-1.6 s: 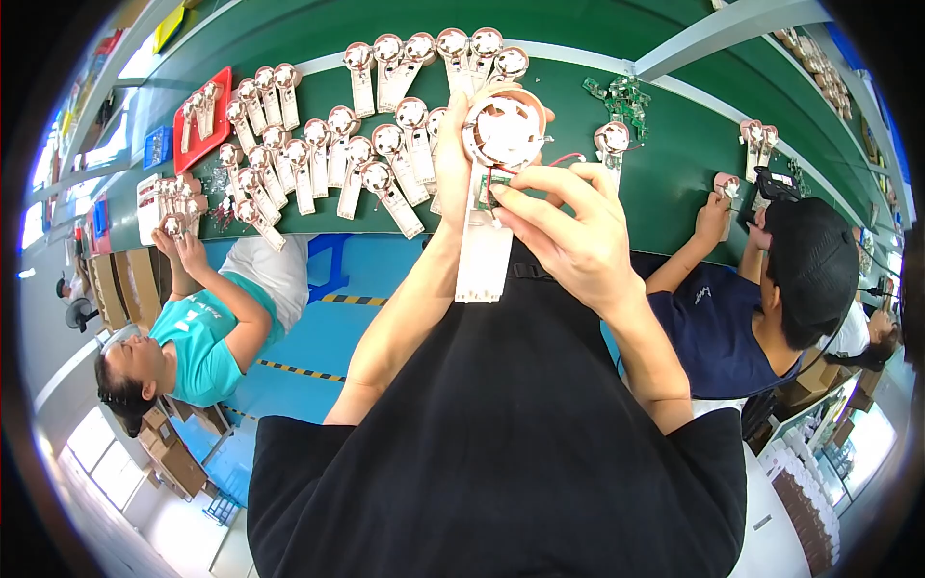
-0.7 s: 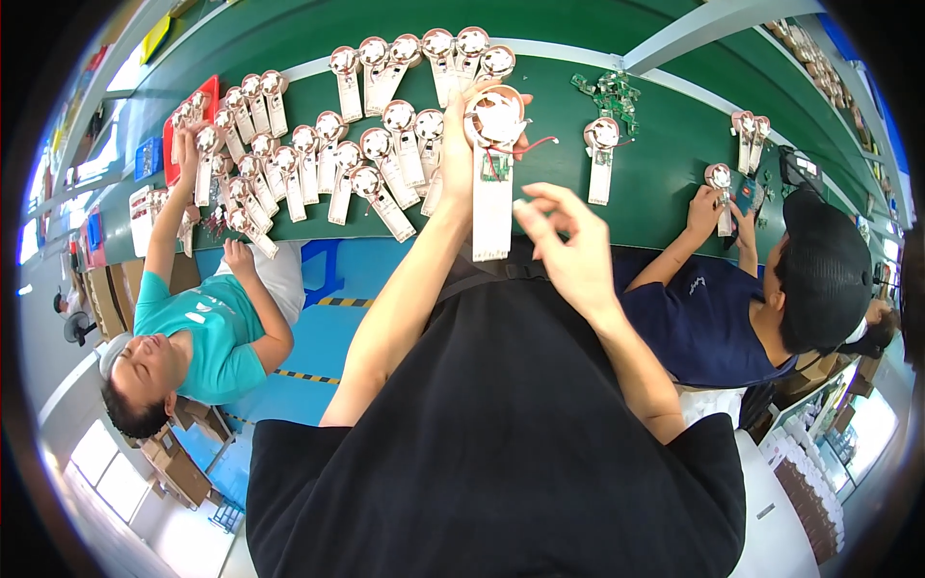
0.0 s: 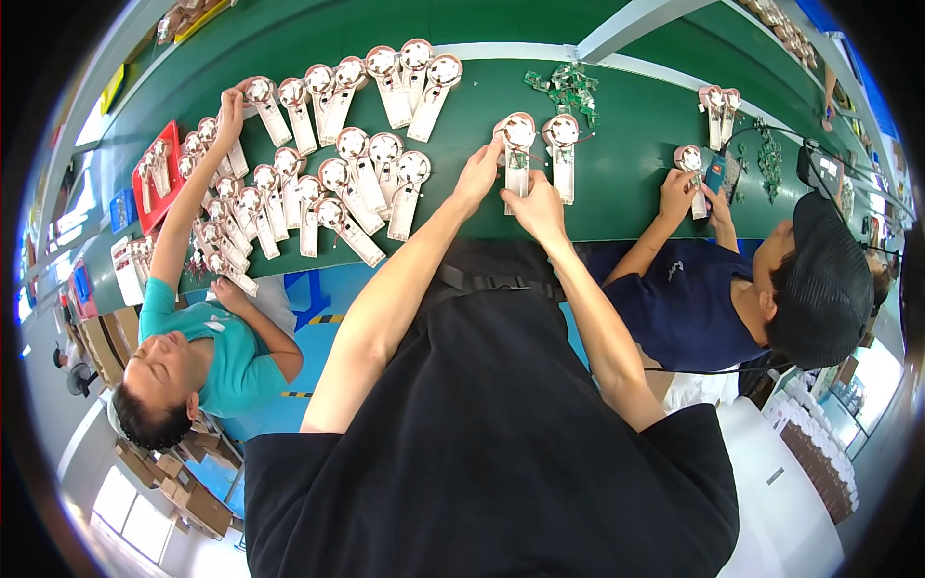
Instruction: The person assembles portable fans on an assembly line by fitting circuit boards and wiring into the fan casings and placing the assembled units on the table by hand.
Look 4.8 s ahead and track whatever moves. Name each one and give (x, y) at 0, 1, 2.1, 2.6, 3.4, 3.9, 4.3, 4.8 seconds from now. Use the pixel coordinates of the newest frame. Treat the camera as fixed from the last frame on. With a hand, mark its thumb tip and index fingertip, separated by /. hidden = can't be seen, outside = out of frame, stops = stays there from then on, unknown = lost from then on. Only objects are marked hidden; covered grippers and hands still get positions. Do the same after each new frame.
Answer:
pink fan casing: (435, 94) (435, 94) (431, 85) (430, 94) (450, 101) (446, 114) (431, 149) (426, 160)
left hand: (496, 134)/(507, 148) (509, 149)/(502, 148) (434, 142)/(434, 145) (438, 144)/(437, 147) (444, 76)/(447, 99) (434, 89)/(463, 97) (416, 119)/(448, 119) (407, 119)/(440, 114)
right hand: (503, 192)/(525, 176) (540, 111)/(547, 107) (437, 75)/(441, 50) (457, 89)/(442, 66) (476, 97)/(457, 74) (467, 111)/(441, 90) (531, 87)/(537, 72) (506, 99)/(514, 86)

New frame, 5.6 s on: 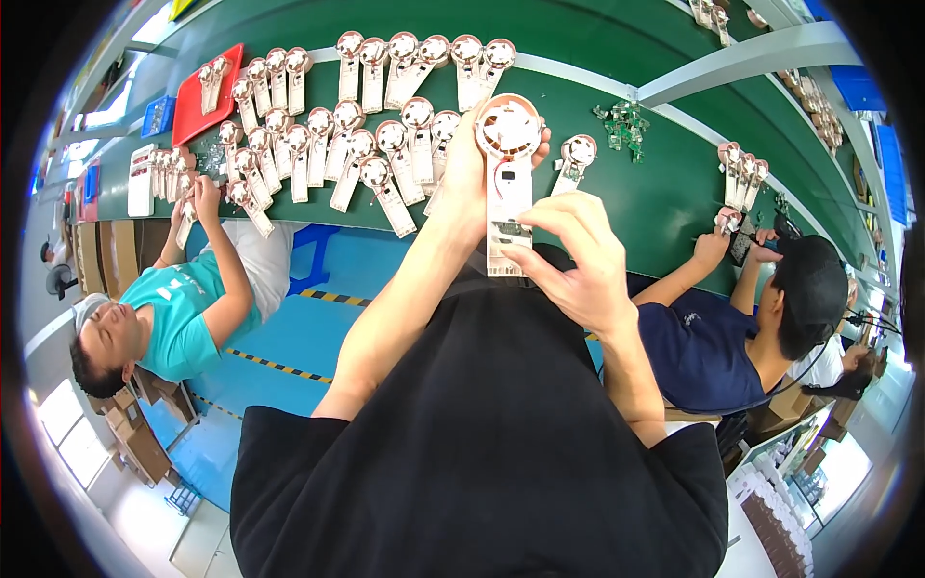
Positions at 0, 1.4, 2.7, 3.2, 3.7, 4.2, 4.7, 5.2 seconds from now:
pink fan casing: (509, 179) (519, 190) (520, 201) (518, 199) (521, 200) (525, 199) stops
small green circuit board: (510, 233) (548, 185) (530, 207) (529, 205) (528, 204) (531, 204) stops
left hand: (483, 102)/(528, 108) (494, 103)/(540, 117) (516, 106)/(551, 127) (505, 100)/(551, 120) (510, 99)/(556, 123) (511, 100)/(556, 129) (520, 110)/(566, 132) (518, 107)/(565, 133)
right hand: (512, 245)/(527, 217) (551, 204)/(557, 200) (534, 232)/(534, 207) (528, 228)/(538, 203) (535, 229)/(531, 205) (542, 229)/(533, 205) (538, 234)/(538, 212) (535, 230)/(540, 201)

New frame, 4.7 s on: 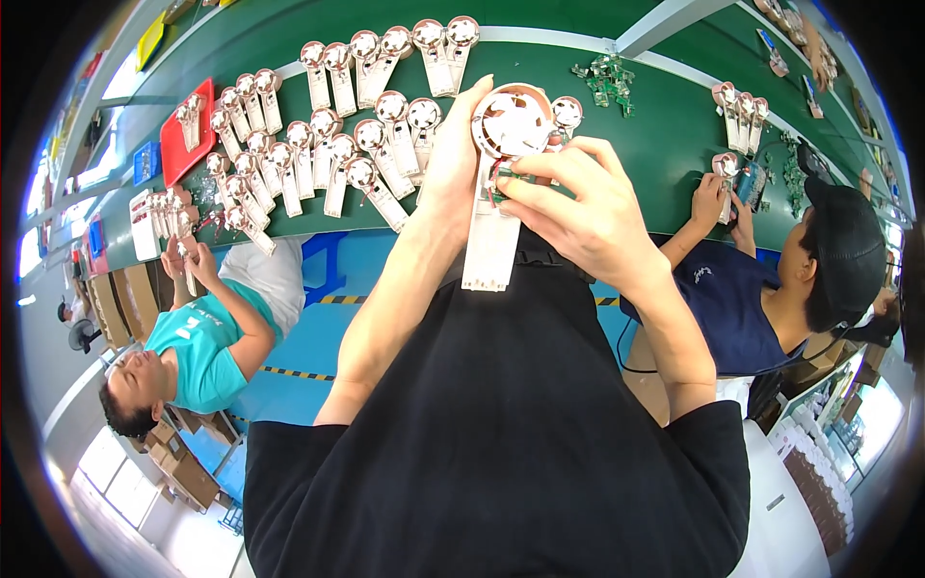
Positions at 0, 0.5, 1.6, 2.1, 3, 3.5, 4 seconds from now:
pink fan casing: (499, 181) (503, 175) (553, 135) (625, 151) (616, 144) (617, 124) (617, 124)
small green circuit board: (503, 181) (505, 177) (543, 147) (616, 175) (613, 168) (611, 158) (611, 158)
left hand: (478, 83)/(532, 96) (475, 80)/(531, 97) (506, 63)/(558, 72) (600, 122)/(620, 148) (598, 164)/(595, 177) (600, 181)/(595, 195) (461, 125)/(472, 136)
right hand: (519, 210)/(512, 186) (516, 206)/(512, 174) (547, 207)/(565, 177) (596, 209)/(616, 197) (598, 192)/(616, 187) (606, 190)/(632, 179) (488, 70)/(496, 69)

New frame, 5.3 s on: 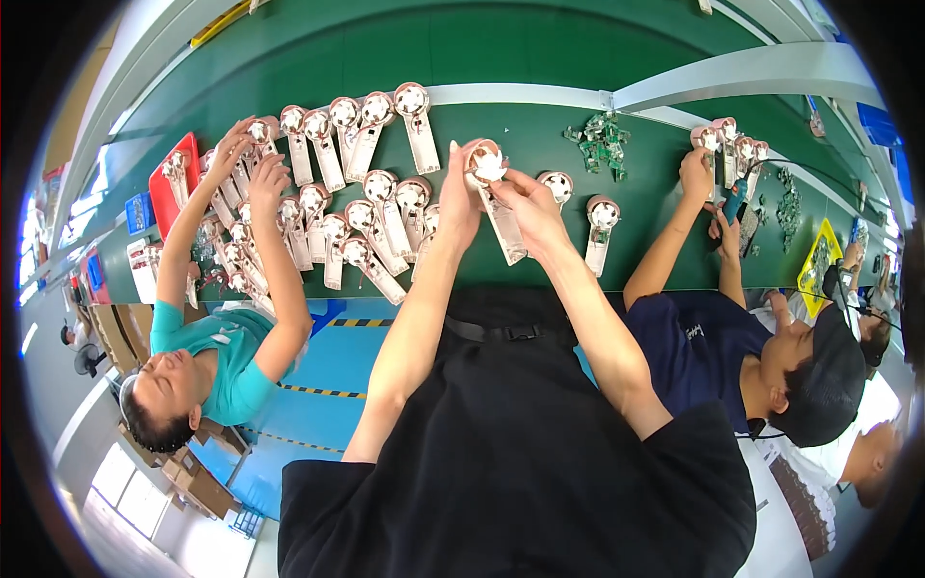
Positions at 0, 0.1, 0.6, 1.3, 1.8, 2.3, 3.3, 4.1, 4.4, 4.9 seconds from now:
pink fan casing: (497, 198) (500, 200) (489, 208) (461, 219) (447, 235) (435, 252) (474, 291) (491, 306) (491, 314) (497, 318)
small green circuit board: hidden hidden hidden hidden (519, 141) (506, 258) (472, 361) (456, 364) stops
left hand: (448, 148)/(481, 142) (453, 149)/(495, 148) (443, 156)/(486, 159) (423, 168)/(465, 170) (396, 189)/(436, 184) (375, 199)/(437, 195) (431, 217)/(496, 242) (457, 222)/(503, 243) (468, 229)/(504, 253) (490, 230)/(524, 252)
right hand: (490, 181)/(485, 169) (494, 183)/(490, 171) (492, 203)/(496, 190) (529, 147)/(536, 142) (535, 139)/(533, 140) (524, 261)/(524, 240) (498, 366)/(486, 358) (478, 362)/(462, 348) (486, 365)/(462, 350) (490, 366)/(474, 358)

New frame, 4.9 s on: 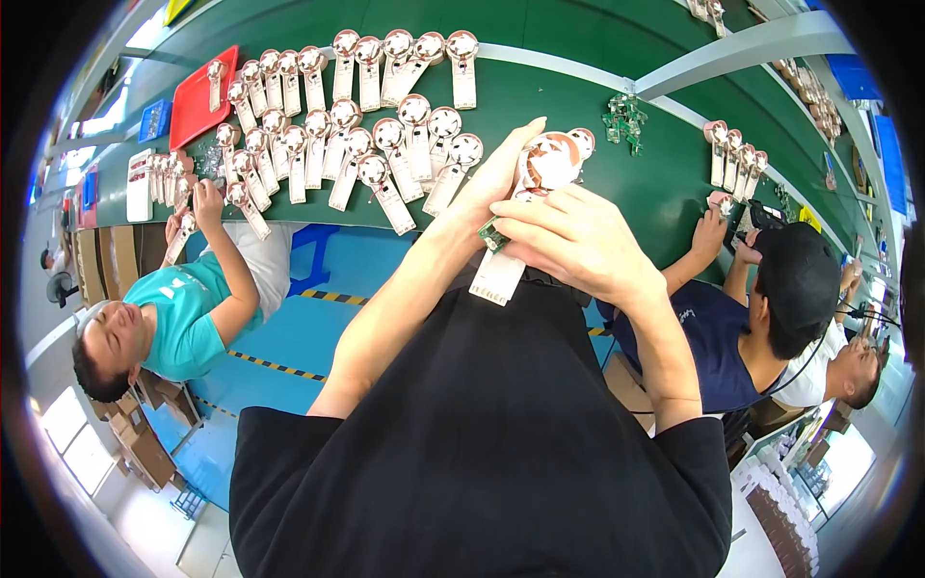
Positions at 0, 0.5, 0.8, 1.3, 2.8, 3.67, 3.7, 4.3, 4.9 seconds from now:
pink fan casing: (526, 214) (513, 196) (510, 189) (517, 205) (518, 201) (527, 177) (531, 175) (548, 183) (547, 183)
small green circuit board: (493, 236) (511, 235) (516, 226) (519, 208) (518, 202) (529, 179) (532, 176) (546, 190) (547, 189)
left hand: (537, 115)/(564, 143) (502, 101)/(541, 123) (489, 90)/(549, 120) (500, 99)/(550, 123) (504, 92)/(556, 129) (496, 89)/(557, 109) (497, 89)/(557, 107) (522, 89)/(587, 120) (520, 91)/(585, 121)
right hand: (519, 249)/(509, 222) (522, 259)/(522, 225) (524, 254)/(526, 223) (533, 232)/(534, 202) (539, 230)/(530, 206) (552, 226)/(566, 204) (544, 233)/(561, 205) (556, 188)/(541, 184) (580, 184)/(557, 184)

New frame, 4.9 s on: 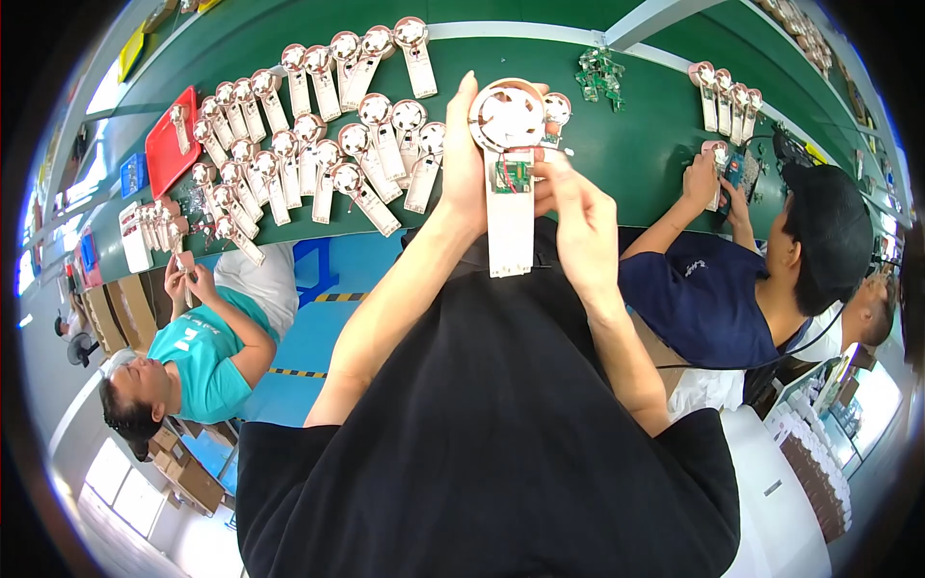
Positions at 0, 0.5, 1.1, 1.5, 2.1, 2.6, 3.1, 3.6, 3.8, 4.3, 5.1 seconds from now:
pink fan casing: (510, 172) (527, 160) (606, 164) (599, 168) (594, 160) stops
pink fan casing: (426, 163) (426, 163) (426, 163) (426, 163) (426, 163) (427, 167) (466, 159) (467, 163) (466, 155) stops
small green circuit board: (513, 176) (530, 161) (609, 164) (600, 171) (599, 166) stops
left hand: (462, 77)/(543, 94) (483, 76)/(545, 90) (578, 138)/(591, 152) (599, 169)/(593, 173) (516, 149)/(525, 158) (388, 180)/(401, 184) (419, 123)/(428, 127) (449, 102)/(483, 113) (442, 96)/(476, 104) (437, 93)/(471, 101) (443, 96)/(474, 107)
right hand: (548, 166)/(526, 167) (509, 224)/(540, 184) (586, 191)/(604, 192) (583, 196)/(600, 196) (595, 160)/(606, 150) (441, 158)/(439, 123) (478, 143)/(471, 103) (484, 145)/(490, 100) (491, 136)/(501, 144) (483, 149)/(490, 159) (590, 75)/(601, 79)

